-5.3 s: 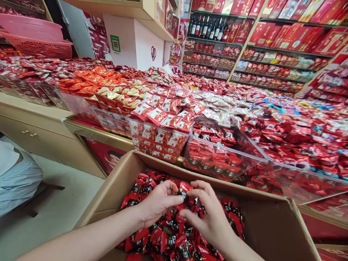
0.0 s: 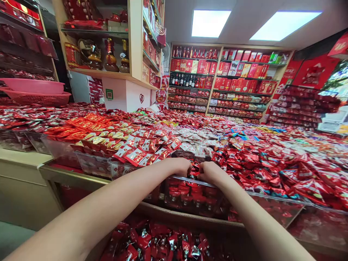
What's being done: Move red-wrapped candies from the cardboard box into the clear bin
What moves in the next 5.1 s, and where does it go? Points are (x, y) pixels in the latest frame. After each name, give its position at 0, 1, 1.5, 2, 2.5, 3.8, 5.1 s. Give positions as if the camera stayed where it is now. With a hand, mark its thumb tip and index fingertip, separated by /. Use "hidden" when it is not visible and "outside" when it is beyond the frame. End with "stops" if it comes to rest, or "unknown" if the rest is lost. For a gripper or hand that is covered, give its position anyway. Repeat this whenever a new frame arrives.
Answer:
red and black wrapped candy: hidden hidden hidden outside (177, 255) (166, 245) hidden
left hand: (185, 177)/(190, 176) (187, 165)/(193, 163) outside outside/(175, 257) outside/(177, 242) (159, 238)/(162, 226) outside/(139, 217)
right hand: (200, 176)/(201, 175) (201, 168)/(195, 166) outside unknown

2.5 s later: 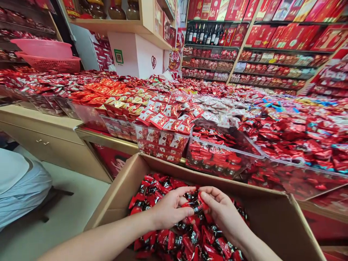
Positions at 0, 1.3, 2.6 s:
red and black wrapped candy: (198, 200) (191, 192) hidden
left hand: (198, 212)/(196, 191) (183, 187)/(184, 179) (177, 203)/(178, 165)
right hand: (203, 195)/(200, 194) (204, 211)/(196, 201) (230, 144)/(229, 147)

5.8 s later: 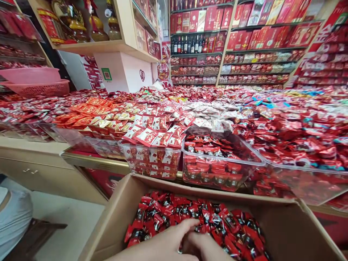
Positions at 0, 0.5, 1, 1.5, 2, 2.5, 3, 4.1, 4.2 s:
red and black wrapped candy: hidden (194, 217) (195, 219) (199, 225) (222, 154) (187, 148) stops
left hand: (196, 260)/(200, 225) (196, 230)/(190, 204) (192, 232)/(188, 209) (198, 233)/(199, 222) (188, 223)/(191, 219) (193, 243)/(192, 231) (188, 258)/(194, 250) outside/(190, 255) outside/(191, 256)
right hand: (186, 259)/(184, 249) (199, 212)/(197, 215) (202, 221)/(196, 206) (201, 219)/(207, 222) (222, 155)/(221, 153) (187, 153)/(189, 153) (191, 153)/(195, 154) (191, 157)/(192, 157) (192, 158)/(194, 158)

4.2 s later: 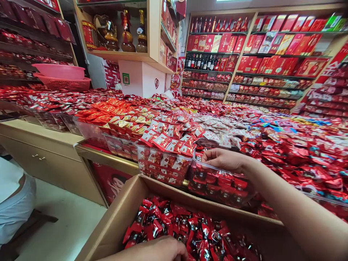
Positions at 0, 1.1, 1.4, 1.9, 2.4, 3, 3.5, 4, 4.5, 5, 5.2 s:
red and black wrapped candy: hidden hidden hidden hidden hidden hidden hidden hidden (198, 243) (200, 241) (220, 230)
red and black wrapped candy: hidden hidden hidden hidden hidden hidden hidden (177, 255) (195, 228) (190, 229) (185, 215)
left hand: outside outside outside outside outside/(183, 259) outside outside (180, 260)/(182, 255) (194, 232)/(192, 219) (195, 236)/(195, 223) (187, 217)/(188, 209)
right hand: (203, 167)/(204, 167) (202, 170)/(205, 170) (204, 173)/(206, 172) (204, 171)/(208, 171) (202, 168)/(205, 170) (202, 168)/(206, 168) (208, 153)/(213, 158) unknown

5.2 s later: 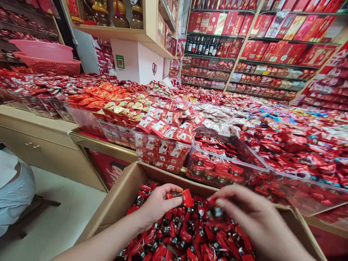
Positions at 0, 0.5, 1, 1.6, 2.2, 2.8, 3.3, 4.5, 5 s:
red and black wrapped candy: (215, 210) (215, 153) (210, 150) (209, 152) hidden hidden hidden hidden hidden
red and black wrapped candy: (182, 198) (181, 201) (181, 204) (182, 206) (185, 195) (192, 208) (235, 148) hidden hidden
left hand: (184, 200)/(185, 193) (182, 202)/(181, 196) (182, 204)/(181, 198) (181, 207)/(180, 200) (184, 204)/(184, 188) (187, 210)/(188, 200) (184, 210)/(186, 205) (178, 233)/(182, 226) unknown
right hand: (219, 199)/(216, 198) (214, 151)/(215, 151) (208, 159)/(210, 158) (208, 159)/(209, 158) (222, 151)/(221, 152) (198, 222)/(192, 201) (239, 146)/(237, 147) (219, 160)/(222, 161) (193, 239)/(192, 243)

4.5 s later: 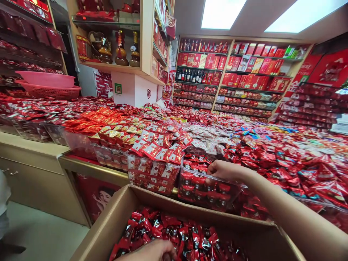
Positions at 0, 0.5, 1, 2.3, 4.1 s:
right hand: (208, 181)/(211, 181) outside outside (235, 167)/(229, 162) outside

